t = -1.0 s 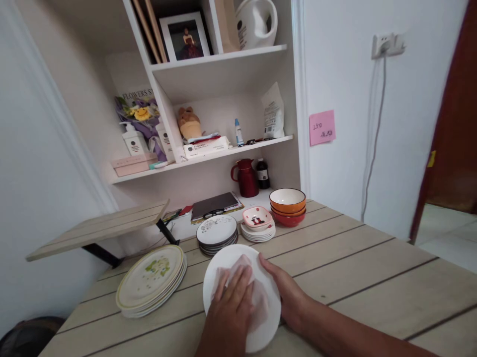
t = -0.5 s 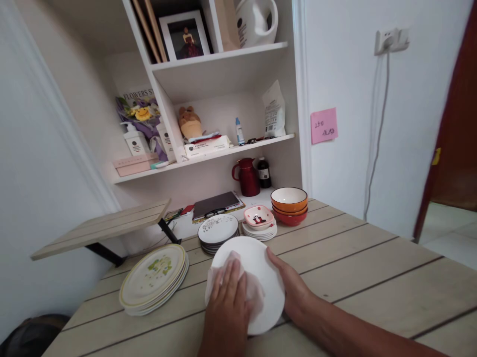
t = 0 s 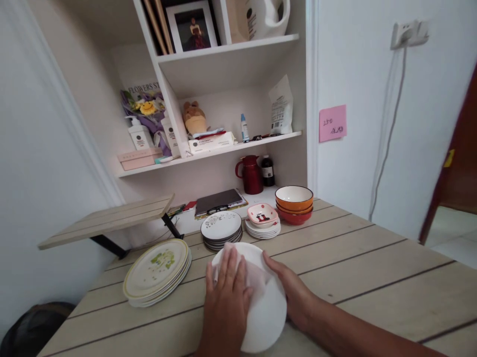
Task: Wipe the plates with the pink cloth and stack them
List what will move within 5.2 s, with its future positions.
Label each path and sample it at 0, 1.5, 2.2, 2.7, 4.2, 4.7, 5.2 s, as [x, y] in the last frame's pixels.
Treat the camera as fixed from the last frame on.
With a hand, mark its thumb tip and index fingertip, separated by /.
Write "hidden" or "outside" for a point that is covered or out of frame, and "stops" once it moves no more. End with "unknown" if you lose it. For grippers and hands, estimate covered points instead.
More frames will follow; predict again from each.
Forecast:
plain white plate: [247, 297] [248, 296] [262, 345] [266, 341] [276, 337] [273, 334] [273, 333]
pink cloth: [241, 276] [253, 300] [259, 325] [268, 326] [284, 354] [268, 333] [267, 335]
left hand: [246, 285]/[246, 261] [263, 311]/[265, 281] [266, 329]/[264, 288] [299, 341]/[297, 299] [257, 342]/[253, 300] [223, 326]/[228, 338] [230, 331]/[227, 319]
right hand: [260, 253]/[245, 263] [263, 259]/[246, 268] [291, 308]/[262, 304] [297, 311]/[269, 311] [304, 310]/[279, 312] [305, 312]/[278, 309] [306, 313]/[274, 308]

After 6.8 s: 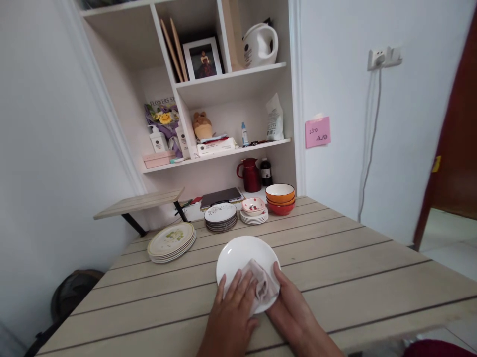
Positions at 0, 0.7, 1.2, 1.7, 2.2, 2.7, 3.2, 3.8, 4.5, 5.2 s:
pink cloth: [258, 284] [260, 287] [263, 288] [259, 269] [254, 283] [238, 261] [248, 262] [258, 277] [263, 294] [240, 274]
left hand: [250, 315]/[260, 282] [272, 330]/[253, 276] [279, 334]/[273, 292] [258, 279]/[263, 268] [245, 296]/[248, 287] [233, 271]/[239, 266] [243, 274]/[248, 259] [248, 292]/[254, 273] [252, 301]/[253, 294] [227, 306]/[233, 272]

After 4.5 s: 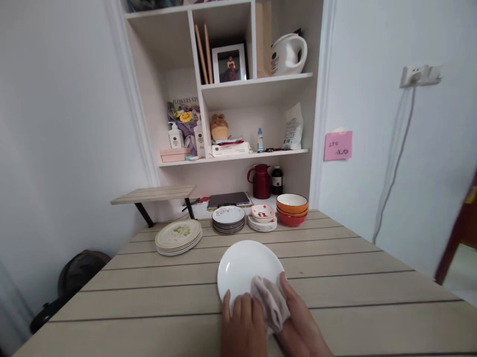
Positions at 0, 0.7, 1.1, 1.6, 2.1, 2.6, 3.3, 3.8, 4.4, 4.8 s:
pink cloth: [268, 302] [246, 278] [250, 275] [247, 277] [251, 261] [252, 283] [255, 283] [241, 280] [246, 263] [247, 289]
left hand: [256, 308]/[257, 301] [230, 308]/[239, 275] [233, 291]/[242, 278] [242, 289]/[258, 270] [253, 268]/[266, 253] [256, 302]/[267, 280] [258, 303]/[272, 278] [239, 298]/[253, 270] [249, 278]/[259, 253] [245, 319]/[254, 282]
right hand: [274, 271]/[258, 275] [282, 270]/[256, 266] [281, 268]/[258, 263] [278, 269]/[257, 265] [279, 269]/[260, 264] [279, 271]/[256, 269] [277, 272]/[257, 269] [276, 272]/[255, 270] [277, 271]/[257, 268] [278, 274]/[256, 273]

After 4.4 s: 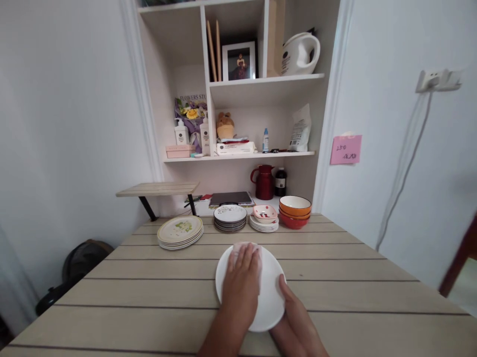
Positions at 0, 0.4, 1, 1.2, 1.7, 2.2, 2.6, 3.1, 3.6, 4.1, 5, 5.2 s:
pink cloth: [247, 261] [246, 287] [237, 279] [247, 290] [243, 269] [263, 282] [241, 282] [257, 268] [257, 301] [264, 307] [250, 303] [237, 294]
left hand: [249, 276]/[260, 252] [243, 315]/[254, 280] [234, 297]/[245, 266] [246, 321]/[256, 284] [242, 288]/[253, 257] [262, 299]/[275, 268] [238, 300]/[251, 269] [253, 284]/[267, 256] [260, 335]/[271, 296] [217, 262]/[209, 253] [229, 279]/[243, 271] [229, 282]/[240, 273]
right hand: [278, 272]/[258, 267] [279, 274]/[256, 271] [279, 274]/[255, 270] [277, 275]/[255, 272] [279, 272]/[256, 268] [276, 273]/[259, 267] [278, 273]/[254, 271] [276, 272]/[258, 265] [274, 275]/[253, 275] [272, 279]/[257, 280] [260, 303]/[246, 273] [246, 301]/[226, 279]

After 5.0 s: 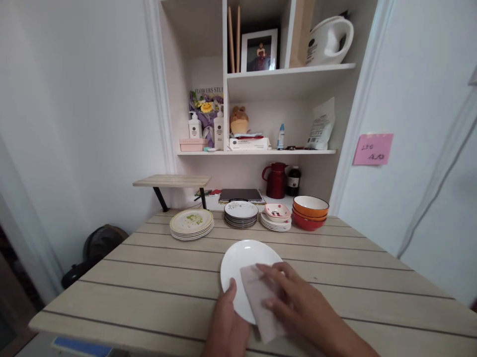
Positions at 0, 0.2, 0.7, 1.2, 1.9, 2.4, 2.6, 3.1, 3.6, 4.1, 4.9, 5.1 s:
pink cloth: [262, 298] [249, 288] [256, 275] [248, 262] [251, 264] [242, 282] [246, 266] [248, 291] [263, 273] [242, 262] [236, 270] [255, 262]
left hand: [241, 273]/[255, 266] [241, 276]/[251, 268] [239, 275]/[254, 267] [237, 274]/[250, 267] [237, 275]/[249, 269] [235, 275]/[249, 266] [236, 274]/[248, 266] [236, 275]/[255, 270] [237, 273]/[253, 266] [238, 274]/[248, 265] stops
right hand: [273, 299]/[259, 269] [258, 296]/[237, 272] [267, 286]/[250, 274] [257, 266]/[244, 258] [261, 265]/[247, 257] [246, 284]/[234, 280] [254, 267]/[242, 261] [255, 298]/[240, 291] [273, 278]/[260, 273] [248, 263]/[239, 258] [243, 269]/[234, 266] [264, 265]/[254, 261]

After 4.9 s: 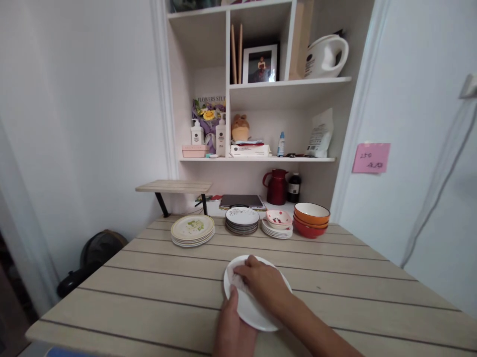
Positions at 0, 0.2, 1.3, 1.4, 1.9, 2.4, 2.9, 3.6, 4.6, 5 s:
pink cloth: [238, 279] [257, 271] [272, 299] [261, 304] [255, 271] [241, 284] [271, 297] [269, 284] [262, 301] [257, 294]
right hand: [245, 278]/[236, 275] [266, 274]/[257, 270] [287, 303]/[273, 301] [275, 307]/[258, 305] [263, 273]/[254, 270] [246, 286]/[239, 284] [282, 299]/[273, 298] [277, 288]/[270, 286] [274, 310]/[259, 302] [263, 281]/[254, 254]

